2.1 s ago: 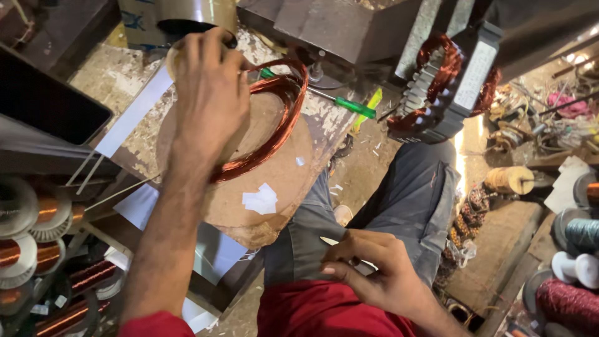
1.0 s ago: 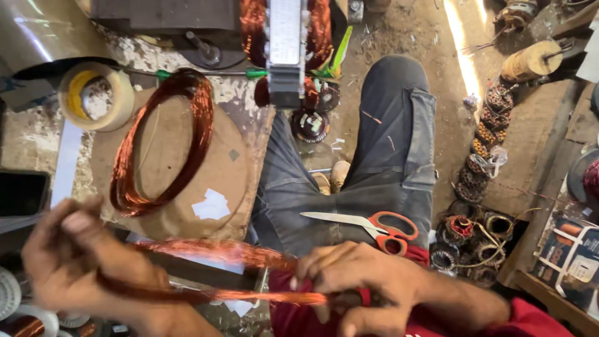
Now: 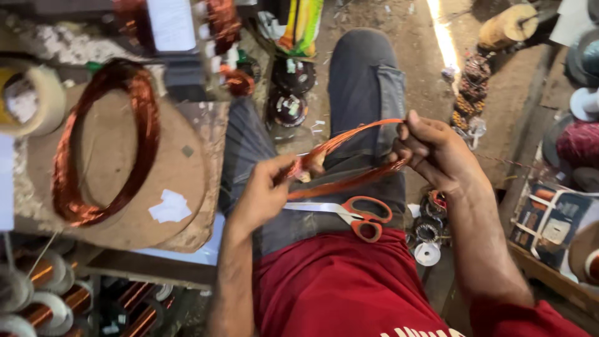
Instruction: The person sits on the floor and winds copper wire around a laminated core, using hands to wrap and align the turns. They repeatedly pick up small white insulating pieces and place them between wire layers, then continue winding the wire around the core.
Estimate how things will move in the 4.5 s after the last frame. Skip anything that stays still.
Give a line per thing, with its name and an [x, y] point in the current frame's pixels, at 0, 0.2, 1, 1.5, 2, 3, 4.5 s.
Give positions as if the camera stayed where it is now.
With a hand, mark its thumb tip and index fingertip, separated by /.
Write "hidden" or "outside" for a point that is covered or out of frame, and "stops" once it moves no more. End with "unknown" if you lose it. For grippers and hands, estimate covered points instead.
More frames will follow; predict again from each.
thin copper wire coil: [348, 161] [326, 167] [399, 79] [375, 100] [358, 126] [357, 142] [345, 136]
left hand: [302, 171]/[313, 159] [282, 201]/[291, 189] [331, 104]/[347, 116] [308, 120]/[322, 131] [298, 136]/[314, 153] [308, 151]/[322, 169] [288, 168]/[298, 189]
right hand: [415, 112]/[406, 133] [384, 113]/[382, 135] [346, 202]/[330, 187] [445, 114]/[449, 102] [383, 152]/[379, 142] [362, 178]/[366, 167] [431, 69]/[433, 70]

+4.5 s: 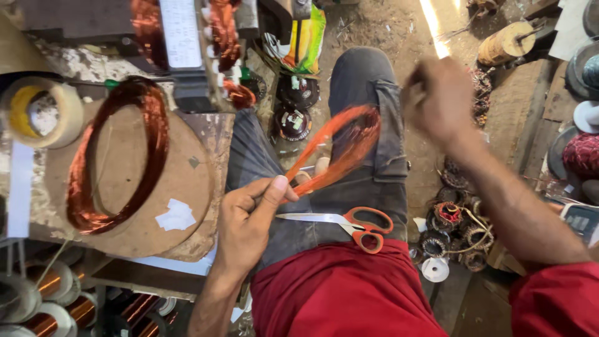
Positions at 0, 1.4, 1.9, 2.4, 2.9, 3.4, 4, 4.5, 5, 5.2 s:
thin copper wire coil: [332, 152] [318, 141] [314, 141] [323, 109] [323, 44] [303, 31] [299, 47] [305, 57] [265, 55] [266, 56]
left hand: [277, 185]/[289, 205] [251, 155]/[267, 177] [255, 155]/[269, 175] [193, 166]/[193, 149] [176, 83]/[174, 60] [173, 81]/[164, 59] [172, 96]/[176, 73] [180, 48]/[144, 14] [175, 37]/[154, 17] [177, 44]/[153, 25]
right hand: [419, 81]/[420, 81] [300, 194]/[303, 184] [293, 217]/[261, 161] [284, 141]/[306, 104] [262, 96]/[262, 16] [255, 85]/[246, 54] [253, 38]/outside [268, 53]/[247, 34] [264, 43]/[251, 18] [267, 48]/[252, 18]

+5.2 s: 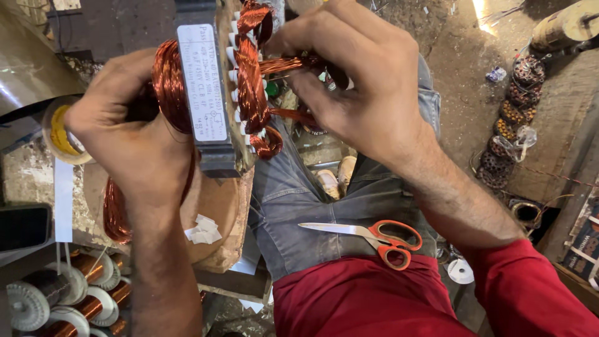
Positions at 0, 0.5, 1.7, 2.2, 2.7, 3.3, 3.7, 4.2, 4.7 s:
thin copper wire coil: [304, 89] [306, 100] [322, 103] [342, 112] [332, 108] [319, 108] [319, 112] [319, 107] [320, 100]
left hand: [204, 83]/[176, 56] [211, 89]/[197, 73] [202, 79]/[189, 72] [214, 106]/[196, 72] [195, 100]/[190, 95] [192, 134]/[181, 105] [204, 123]/[203, 92] [241, 201]/[240, 182] [173, 271]/[155, 257]
right hand: [305, 76]/[291, 50] [295, 75]/[286, 62] [327, 149]/[324, 121] [422, 142]/[420, 141] [425, 155]/[404, 141] [424, 130]/[396, 132] [409, 144]/[382, 139] [342, 186]/[341, 178] [209, 258]/[179, 265]

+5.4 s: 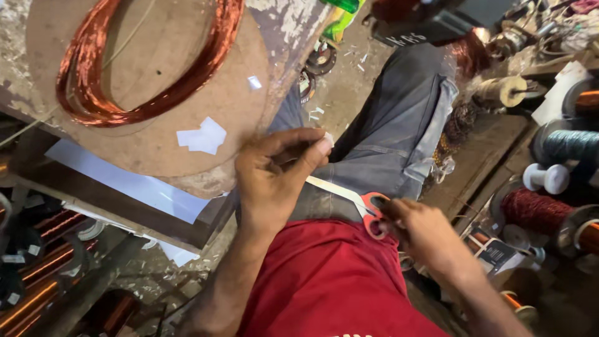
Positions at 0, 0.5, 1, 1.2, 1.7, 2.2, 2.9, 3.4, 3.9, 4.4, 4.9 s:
orange-handled scissors: [363, 204] [353, 195] [348, 187] [349, 187] [359, 206] stops
small white insulating piece: [328, 139] [338, 134] [342, 129] [340, 129] [382, 153] [390, 155] [402, 126] outside outside hidden hidden
left hand: [322, 147]/[318, 134] [333, 143]/[328, 127] [335, 141]/[331, 124] [337, 141]/[331, 122] [374, 160]/[376, 137] [382, 149]/[385, 143] [371, 129]/[381, 117] [427, 66]/outside [416, 72]/outside [404, 81]/outside [387, 43]/outside
right hand: [379, 220]/[383, 202] [355, 221]/[350, 200] [341, 230]/[347, 200] [342, 224]/[348, 202] [385, 174]/[396, 139] [401, 156]/[399, 145] [427, 124]/[428, 106] [452, 1]/outside outside [455, 5]/outside [390, 121]/[394, 104]

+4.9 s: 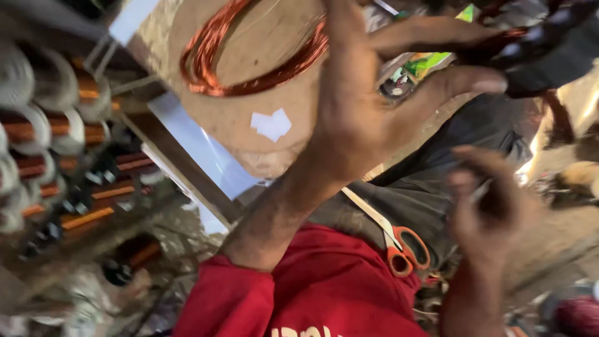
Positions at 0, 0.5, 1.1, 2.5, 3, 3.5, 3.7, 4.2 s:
orange-handled scissors: [390, 234] [391, 231] [412, 228] [404, 251] stops
small white insulating piece: hidden [256, 121] [289, 125] [459, 214] [452, 203] [469, 181] [557, 96] hidden
left hand: [475, 96]/outside [255, 155]/[249, 118] [284, 136]/[282, 122] [453, 217]/[463, 201] [440, 191]/[448, 184] [438, 169]/[442, 165] [462, 132]/[447, 62] [440, 121]/[428, 78]
right hand: [455, 169]/[465, 154] [411, 248]/[418, 242] [402, 246]/[408, 223] [455, 227]/[469, 209] [463, 204]/[461, 198] [497, 187]/[501, 178] [566, 115]/[593, 103] [555, 96]/[569, 73]

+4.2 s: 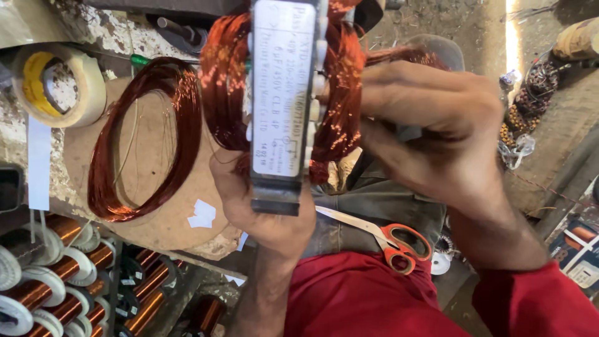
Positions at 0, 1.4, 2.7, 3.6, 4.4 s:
thin copper wire coil: [402, 61] [373, 130] [383, 87] [340, 115] [336, 114]
left hand: [294, 164]/[250, 139] [375, 252]/[381, 245] [308, 138]/[190, 159] [168, 94]/[177, 86] [206, 130]/[223, 111]
right hand: [355, 115]/[345, 96] [398, 227]/[393, 208] [355, 158]/[379, 94] [334, 177]/[331, 155] [338, 153]/[356, 134]

